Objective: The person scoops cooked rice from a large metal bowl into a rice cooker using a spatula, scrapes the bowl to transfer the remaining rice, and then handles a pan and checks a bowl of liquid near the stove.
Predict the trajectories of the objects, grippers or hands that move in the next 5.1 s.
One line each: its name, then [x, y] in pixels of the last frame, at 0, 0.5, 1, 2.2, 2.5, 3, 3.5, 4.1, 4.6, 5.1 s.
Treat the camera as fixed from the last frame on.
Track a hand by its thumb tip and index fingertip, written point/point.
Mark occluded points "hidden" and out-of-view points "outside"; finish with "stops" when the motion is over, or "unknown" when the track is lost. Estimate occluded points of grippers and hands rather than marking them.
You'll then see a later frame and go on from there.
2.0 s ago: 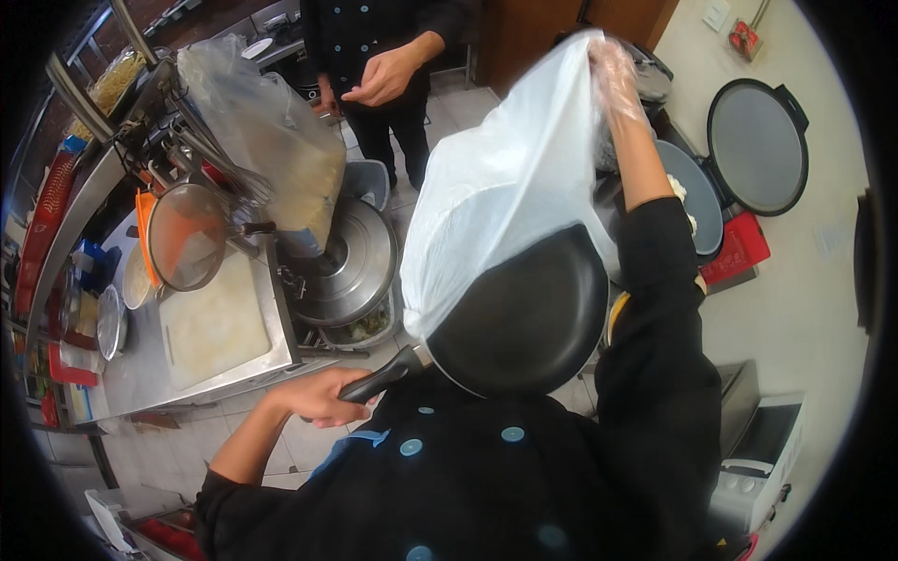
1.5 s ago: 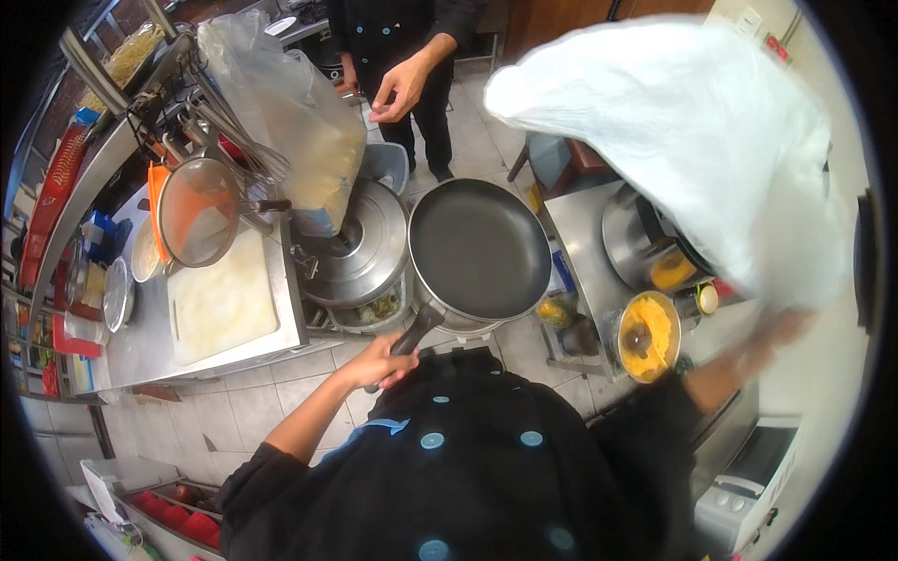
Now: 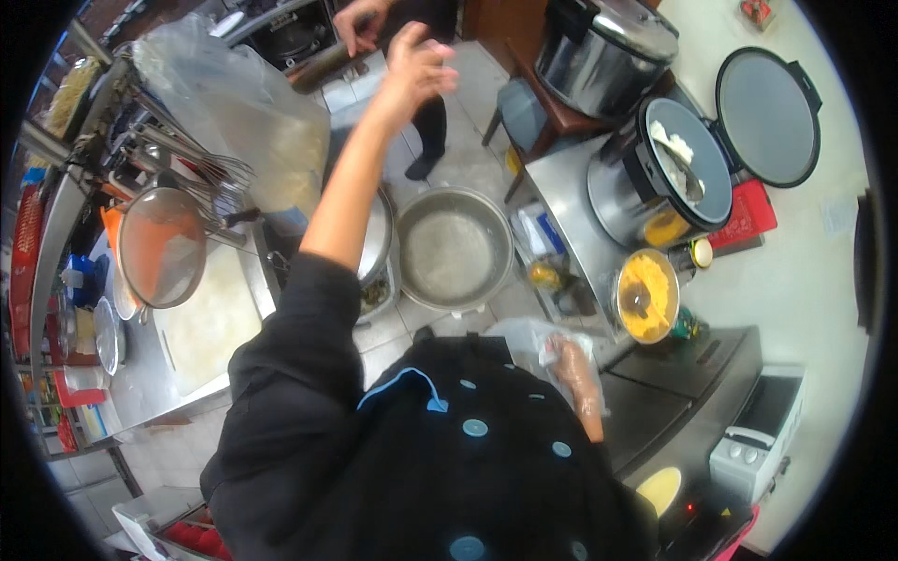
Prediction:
white plastic bag: [536, 351] [494, 294] [528, 281] [560, 275] [553, 260] hidden hidden hidden hidden hidden
shallow round metal dish: [679, 168] [679, 168] [679, 168] [679, 168] [679, 168] [679, 168] [682, 154] [698, 141] [692, 113] [691, 115]
green plastic rice spatula: hidden hidden hidden hidden hidden hidden hidden hidden [710, 257] [753, 226]
left hand: [436, 76]/[438, 53] [479, 300]/[492, 299] [462, 332]/[465, 337] [475, 364]/[477, 368] [469, 370]/[470, 373] [456, 312]/[455, 315] [592, 166]/[595, 153] [702, 108]/[707, 108] [691, 85]/[691, 78] [687, 84]/[689, 77]
right hand: [551, 357]/[549, 351] [508, 299]/[506, 282] [545, 286]/[549, 278] [556, 281]/[564, 278] [518, 298]/[528, 282] [672, 181]/[676, 164] [708, 166]/[707, 162] [676, 250]/[676, 253] [705, 268]/[708, 265] [748, 262]/[747, 259]

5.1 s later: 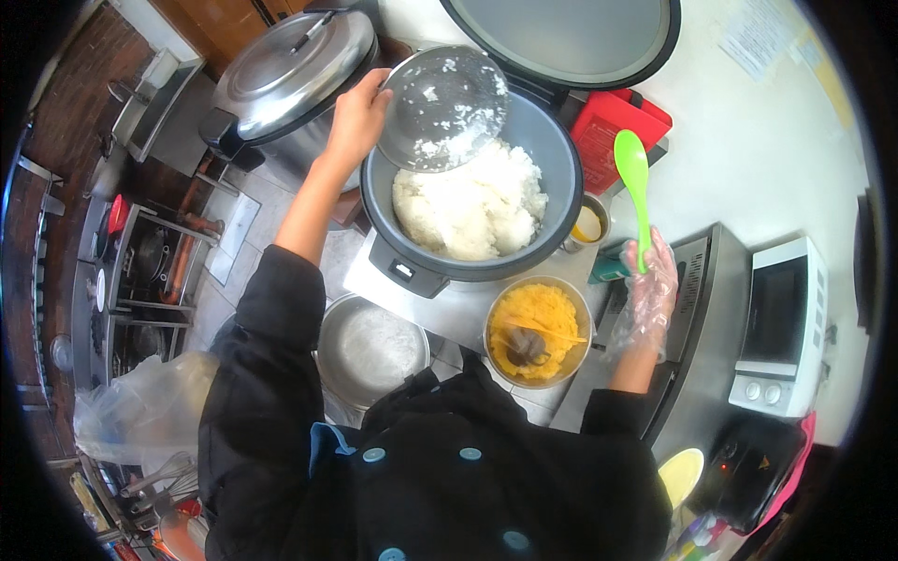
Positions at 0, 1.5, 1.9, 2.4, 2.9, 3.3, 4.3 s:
shallow round metal dish: [442, 109] [456, 120] [461, 99] [448, 154] [426, 118] [439, 134] [470, 186]
green plastic rice spatula: [634, 180] [530, 84] [494, 156] [550, 191] [492, 199] [490, 142] [613, 202]
left hand: [391, 91]/[391, 74] [407, 95]/[410, 74] [400, 96]/[396, 79] [426, 157]/[432, 134] [362, 115]/[370, 112] [375, 118]/[387, 118] [423, 194]/[436, 188]
right hand: [646, 249]/[647, 233] [594, 143]/[561, 109] [550, 202]/[529, 170] [596, 247]/[591, 209] [518, 265]/[515, 223] [519, 208]/[519, 171] [620, 227]/[619, 217]

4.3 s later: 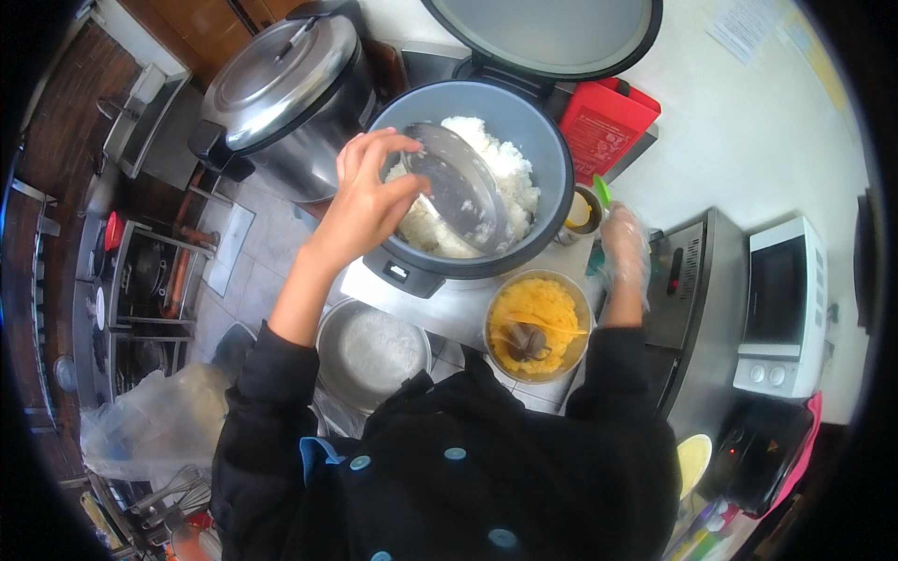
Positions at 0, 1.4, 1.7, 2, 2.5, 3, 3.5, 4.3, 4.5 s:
shallow round metal dish: [455, 187] [242, 447] [231, 458] [227, 424] [182, 259] [193, 144] [187, 99] [188, 136] [201, 134]
hinged rice cooker lid: [544, 25] [423, 218] [420, 206] [420, 206] hidden hidden hidden hidden hidden
left hand: [408, 197]/[420, 190] [261, 484]/[254, 484] [256, 487]/[247, 489] [247, 448]/[240, 447] [183, 281]/[173, 274] [60, 230]/[45, 251] [67, 199]/[57, 212] [191, 215]/[194, 219] [206, 223]/[210, 225]
right hand: [611, 218]/[611, 208] [355, 355]/[317, 337] [328, 425]/[317, 414] [271, 427]/[276, 426] [210, 265]/[212, 267] [197, 164]/[198, 167] [182, 122]/[183, 125] [190, 123]/[193, 122] [194, 134]/[197, 134]

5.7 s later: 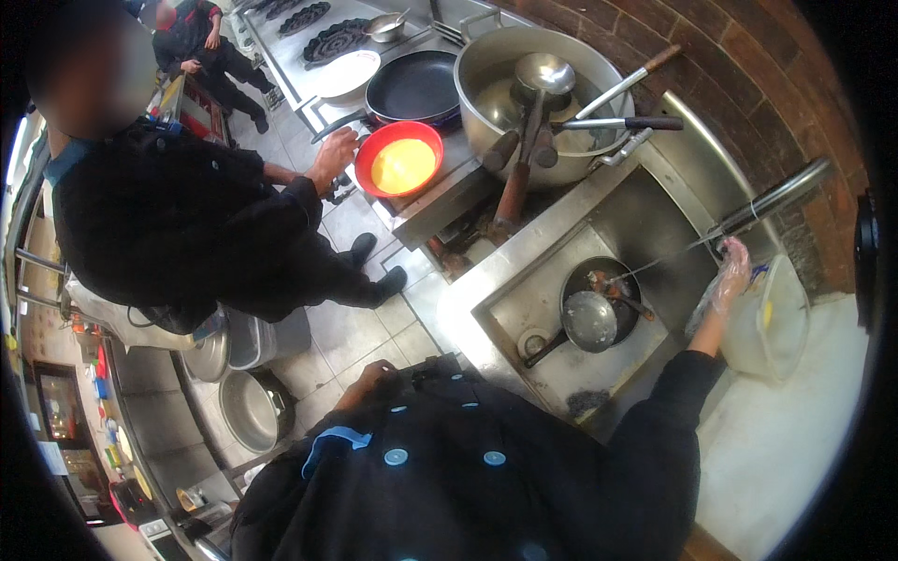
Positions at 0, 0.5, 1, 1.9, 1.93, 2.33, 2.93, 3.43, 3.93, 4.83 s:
small metal measuring cup: hidden hidden hidden [368, 146] [372, 144] [384, 149] [414, 176] [410, 155] [407, 154] [402, 150]
left hand: [398, 375]/[392, 371] [398, 376]/[395, 376] [400, 377]/[398, 378] [360, 171]/[357, 169] [362, 169]/[358, 169] [376, 153]/[373, 157] [400, 177]/[398, 179] [392, 160]/[392, 162] [374, 155]/[373, 157] [404, 146]/[397, 150]
right hand: [735, 246]/[731, 240] [735, 246]/[734, 239] [735, 246]/[733, 238] [742, 259]/[750, 262] [742, 270]/[749, 271] [717, 324]/[722, 319] [689, 357]/[695, 348] [674, 366]/[678, 359] [666, 365]/[671, 358] [651, 385]/[656, 378]

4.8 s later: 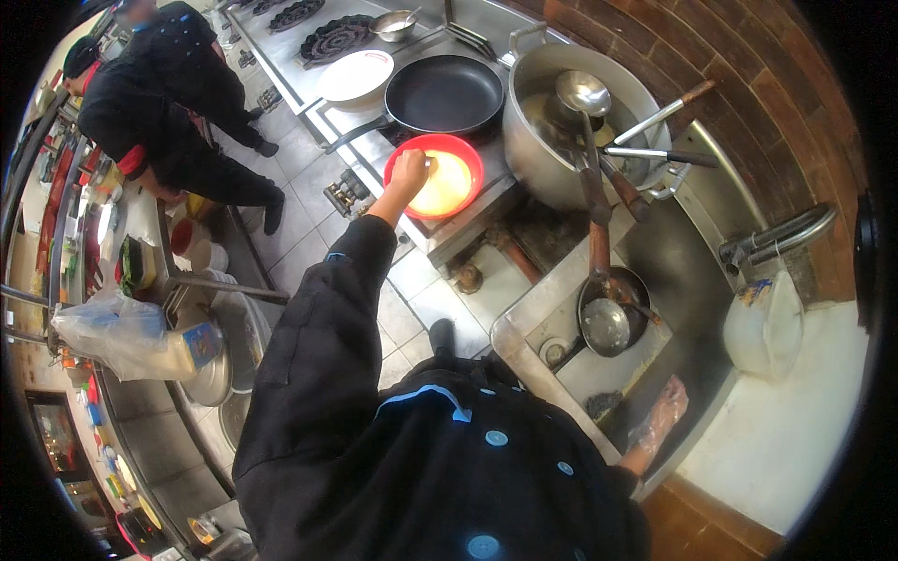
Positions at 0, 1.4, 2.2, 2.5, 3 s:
left hand: [432, 162]/[423, 166] [433, 224]/[440, 207] [380, 463]/[372, 469] [391, 450]/[389, 447] [347, 474]/[347, 473]
right hand: [670, 386]/[674, 379] [657, 390]/[660, 384] [514, 351]/[513, 342] [393, 414]/[390, 406] [297, 453]/[297, 447]

